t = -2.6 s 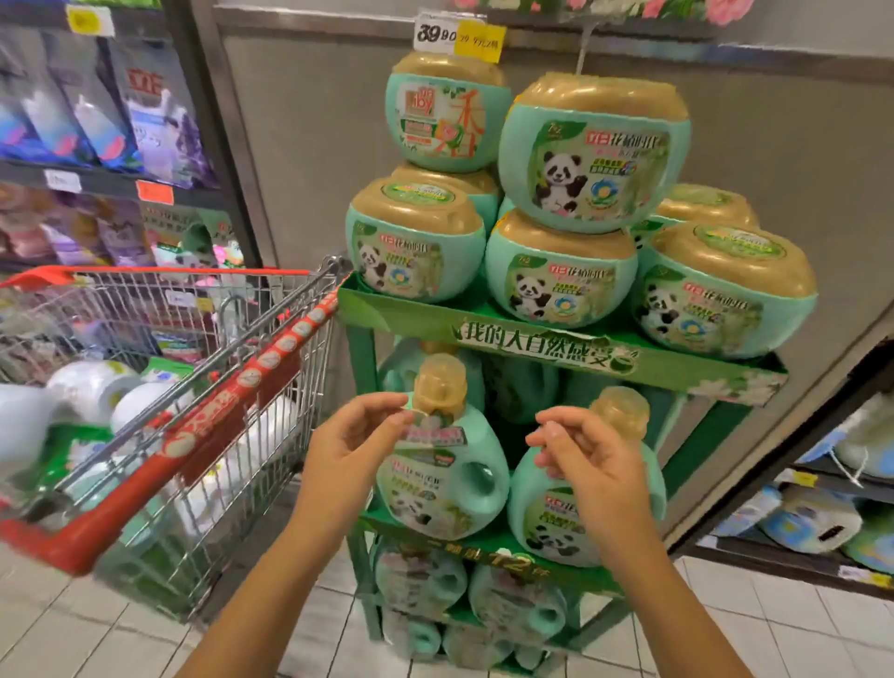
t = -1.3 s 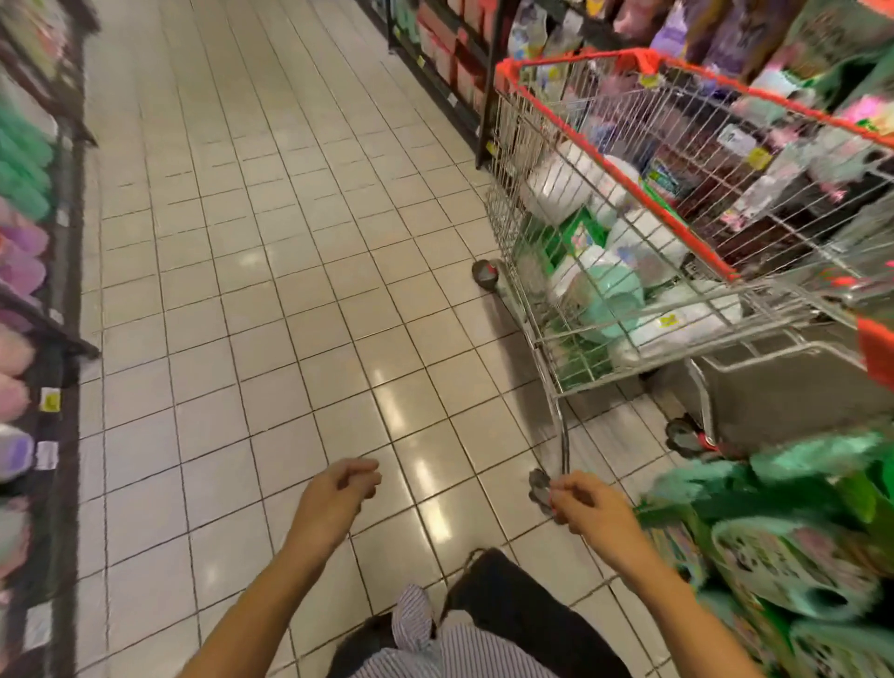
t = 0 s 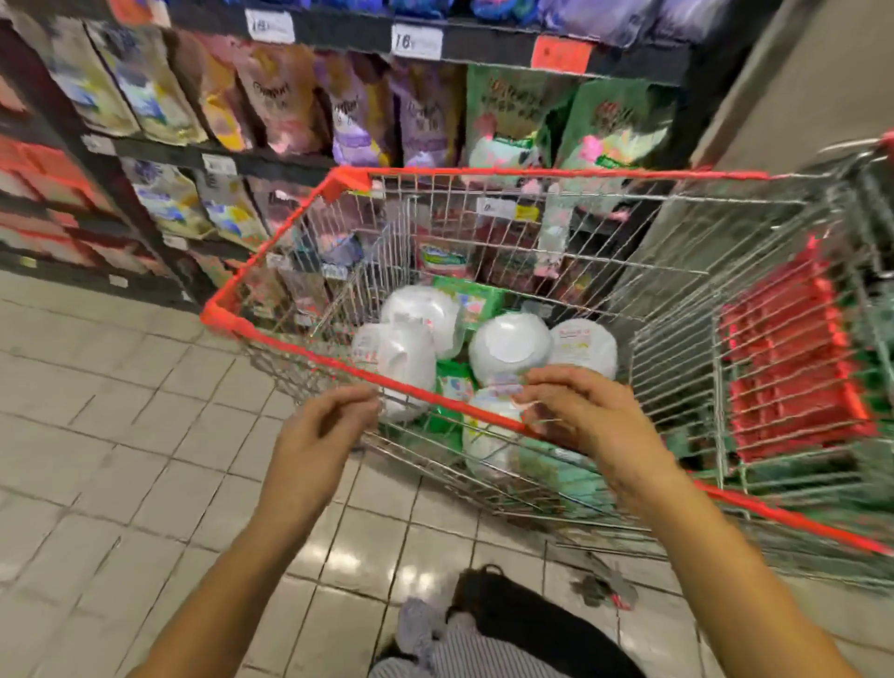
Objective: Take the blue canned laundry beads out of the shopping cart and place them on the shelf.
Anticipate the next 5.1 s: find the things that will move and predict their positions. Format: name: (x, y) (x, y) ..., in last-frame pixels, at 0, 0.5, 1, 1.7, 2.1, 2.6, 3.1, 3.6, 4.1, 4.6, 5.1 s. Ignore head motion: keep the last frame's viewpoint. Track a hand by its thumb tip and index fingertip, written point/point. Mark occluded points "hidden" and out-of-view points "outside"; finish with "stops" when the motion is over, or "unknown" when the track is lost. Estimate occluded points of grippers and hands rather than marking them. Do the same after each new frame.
blue-green panda laundry bead tub: (566, 477) (566, 477) (556, 460) (588, 331) (592, 273) (602, 254) (603, 263) (669, 265) outside outside outside
left hand: (379, 398)/(387, 385) (537, 359)/(539, 356) (544, 458)/(532, 422) (588, 325)/(584, 292) (607, 245)/(592, 229) (563, 254)/(561, 256) (571, 241)/(572, 223) (647, 228)/(658, 222) outside unknown
right hand: (539, 391)/(529, 380) (601, 356)/(596, 359) (571, 427)/(561, 441) (597, 326)/(607, 314) (595, 300)/(620, 262) (645, 249)/(599, 271) (642, 258)/(641, 250) (738, 267)/(746, 258) outside unknown

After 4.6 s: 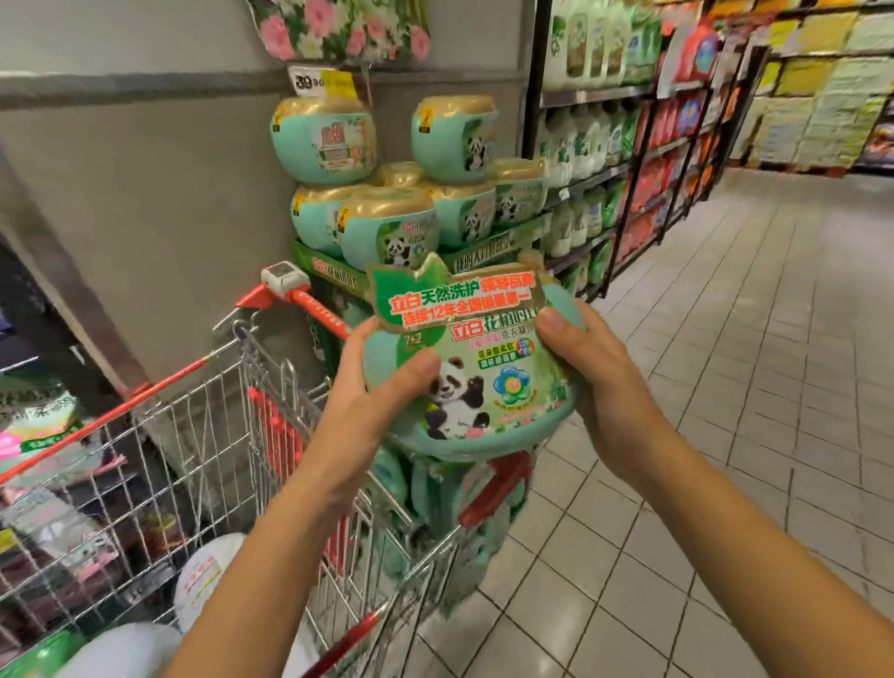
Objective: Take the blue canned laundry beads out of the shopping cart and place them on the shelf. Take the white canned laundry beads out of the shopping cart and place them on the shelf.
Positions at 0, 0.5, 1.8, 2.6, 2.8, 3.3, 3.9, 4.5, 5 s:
blue-green panda laundry bead tub: (471, 365) (442, 199) (398, 136) (397, 138) (397, 139) (400, 139) hidden hidden hidden
red-trimmed wire shopping cart: (223, 524) (223, 524) (223, 524) (223, 524) (223, 524) (223, 524) (223, 524) (141, 660) outside
left hand: (445, 371)/(409, 313) (426, 198)/(385, 177) (366, 156)/(323, 142) (362, 157)/(321, 146) (362, 158)/(325, 145) (300, 287)/(302, 271) outside outside outside
right hand: (534, 318)/(513, 295) (472, 189)/(458, 167) (414, 152)/(432, 132) (416, 232)/(431, 203) (418, 231)/(431, 206) (428, 279)/(426, 261) (272, 608)/(246, 618) outside outside

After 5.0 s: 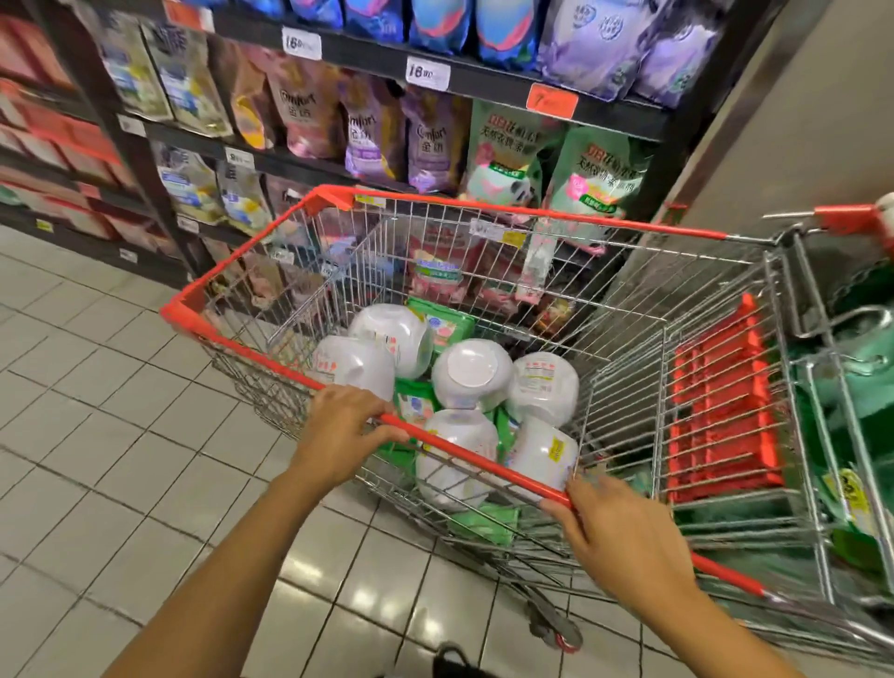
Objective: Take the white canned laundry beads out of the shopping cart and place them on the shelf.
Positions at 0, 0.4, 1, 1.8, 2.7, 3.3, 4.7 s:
red-trimmed wire shopping cart: (503, 377) (480, 397) (344, 391) (119, 289) outside outside outside
white Fresh HY laundry bead tub: (352, 369) (352, 369) (352, 369) (352, 369) (352, 369) (352, 369) outside
left hand: (412, 433)/(396, 424) (369, 463)/(355, 456) (228, 465)/(246, 448) outside outside outside outside
right hand: (542, 504)/(573, 514) (509, 523)/(542, 549) (384, 520)/(432, 538) (91, 368)/(163, 399) outside outside outside/(31, 218)

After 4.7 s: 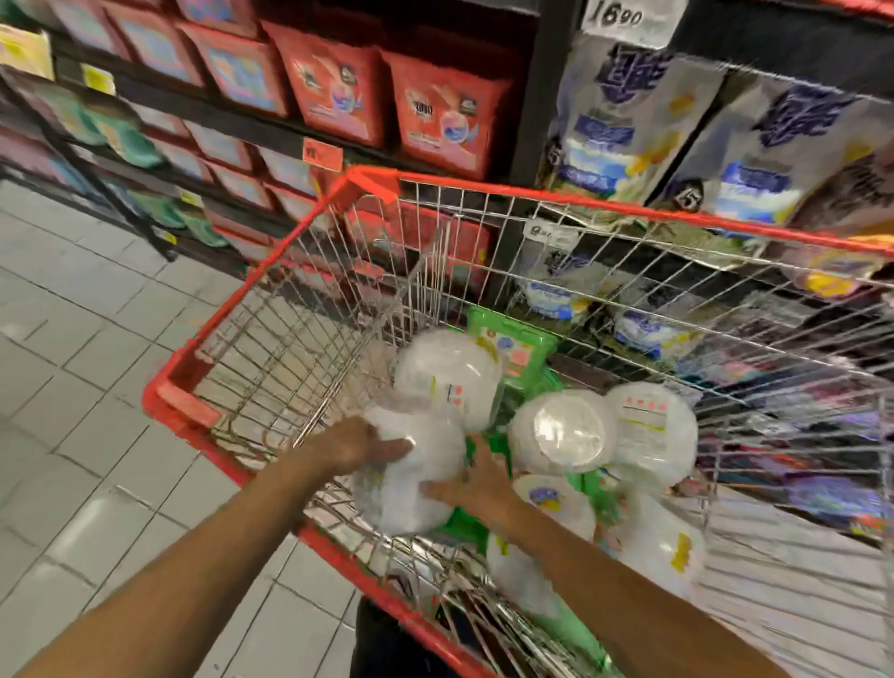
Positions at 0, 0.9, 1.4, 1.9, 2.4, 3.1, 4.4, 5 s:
white Fresh HY laundry bead tub: (409, 468) (476, 435) (486, 396) (503, 375) (494, 358) (463, 358) outside outside
left hand: (412, 444)/(399, 435) (443, 373)/(452, 381) (431, 345)/(435, 334) (443, 309)/(431, 290) (445, 367)/(487, 305) (340, 326)/(386, 314) outside unknown
right hand: (417, 492)/(456, 431) (533, 428)/(518, 408) (542, 352)/(567, 338) (566, 359)/(573, 336) (604, 340)/(606, 293) (520, 353)/(529, 303) outside unknown

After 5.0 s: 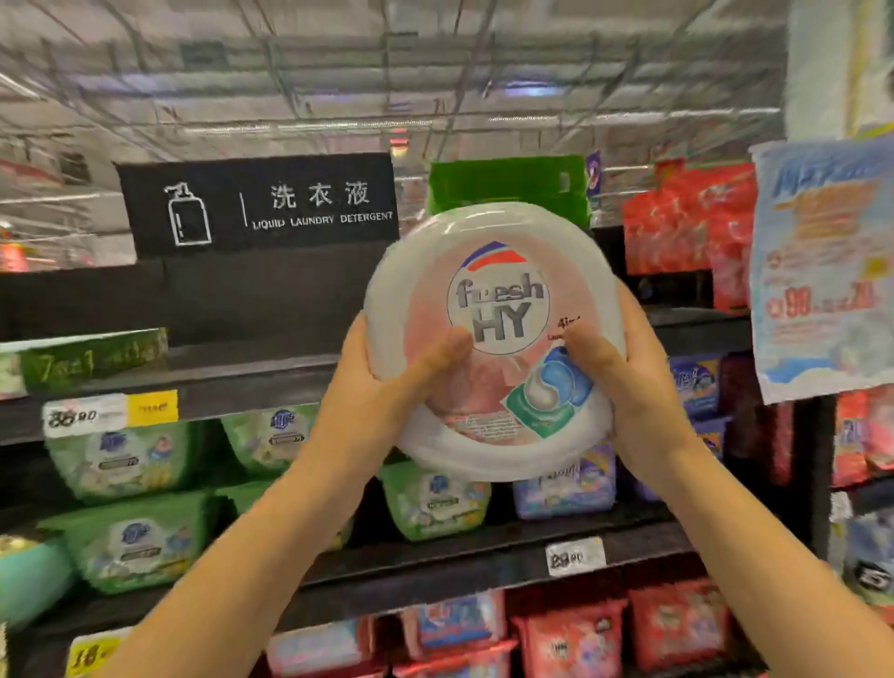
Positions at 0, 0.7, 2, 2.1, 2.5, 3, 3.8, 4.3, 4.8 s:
white Fresh HY laundry bead tub: (494, 341) (542, 267) (557, 273) (556, 273) (555, 269) (555, 269) hidden hidden hidden
left hand: (461, 341)/(426, 296) (534, 267)/(521, 258) (551, 279)/(518, 274) (540, 278)/(512, 272) (532, 271)/(540, 268) (635, 444)/(659, 444) outside outside outside
right hand: (570, 328)/(564, 271) (576, 264)/(572, 245) (579, 282)/(592, 260) (585, 283)/(597, 257) (602, 260)/(597, 256) (833, 479)/(815, 470) unknown

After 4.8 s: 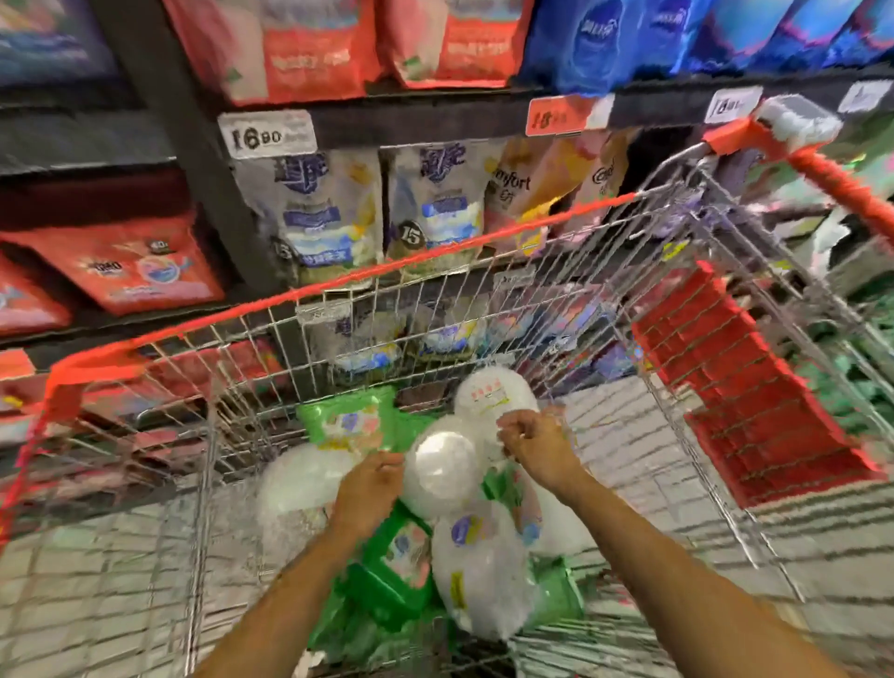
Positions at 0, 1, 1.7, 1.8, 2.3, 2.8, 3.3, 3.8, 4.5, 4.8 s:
white Fresh HY laundry bead tub: (446, 466) (451, 470) (462, 422) (470, 403) (465, 424) (489, 431) (476, 465) (472, 468) (462, 482) (336, 541)
left hand: (399, 475)/(407, 467) (410, 459)/(434, 458) (426, 416)/(388, 373) (424, 409)/(390, 353) (439, 419)/(374, 370) (409, 413)/(425, 392) (455, 530)/(434, 434) (424, 513)/(437, 449) (439, 481)/(367, 409) (287, 565)/(216, 491)
right hand: (508, 435)/(498, 431) (473, 425)/(462, 433) (517, 379)/(511, 365) (531, 367)/(523, 347) (561, 380)/(536, 342) (570, 373)/(520, 382) (516, 425)/(525, 341) (545, 405)/(495, 398) (517, 441)/(515, 386) (392, 481)/(394, 402)

